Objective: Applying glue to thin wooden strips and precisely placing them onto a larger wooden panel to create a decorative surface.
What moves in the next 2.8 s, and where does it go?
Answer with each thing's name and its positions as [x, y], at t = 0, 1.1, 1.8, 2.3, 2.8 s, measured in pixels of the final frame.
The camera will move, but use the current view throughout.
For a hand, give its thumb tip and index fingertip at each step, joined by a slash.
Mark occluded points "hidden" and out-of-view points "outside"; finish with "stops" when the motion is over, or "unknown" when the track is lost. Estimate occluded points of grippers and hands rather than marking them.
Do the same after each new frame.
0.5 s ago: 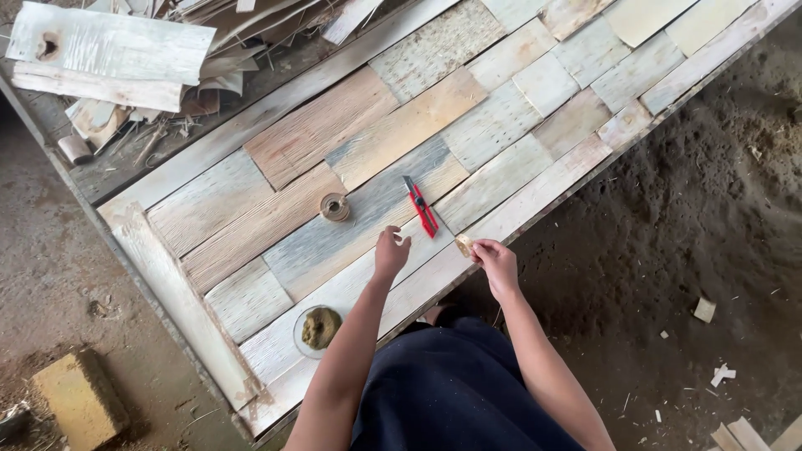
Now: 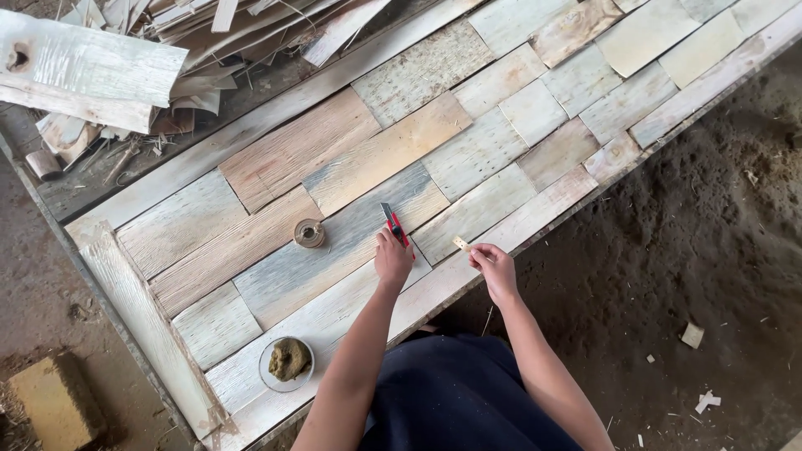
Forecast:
red utility knife: [396, 228] [364, 219] stops
strip of brown tape: [462, 244] [431, 237] [420, 248] stops
left hand: [412, 247]/[389, 235] [407, 225]/[407, 228] [407, 228]/[407, 227] [407, 229]/[408, 228] [401, 227]/[399, 225]
right hand: [472, 251]/[472, 247] [436, 243]/[437, 238] [437, 271]/[439, 270] stops

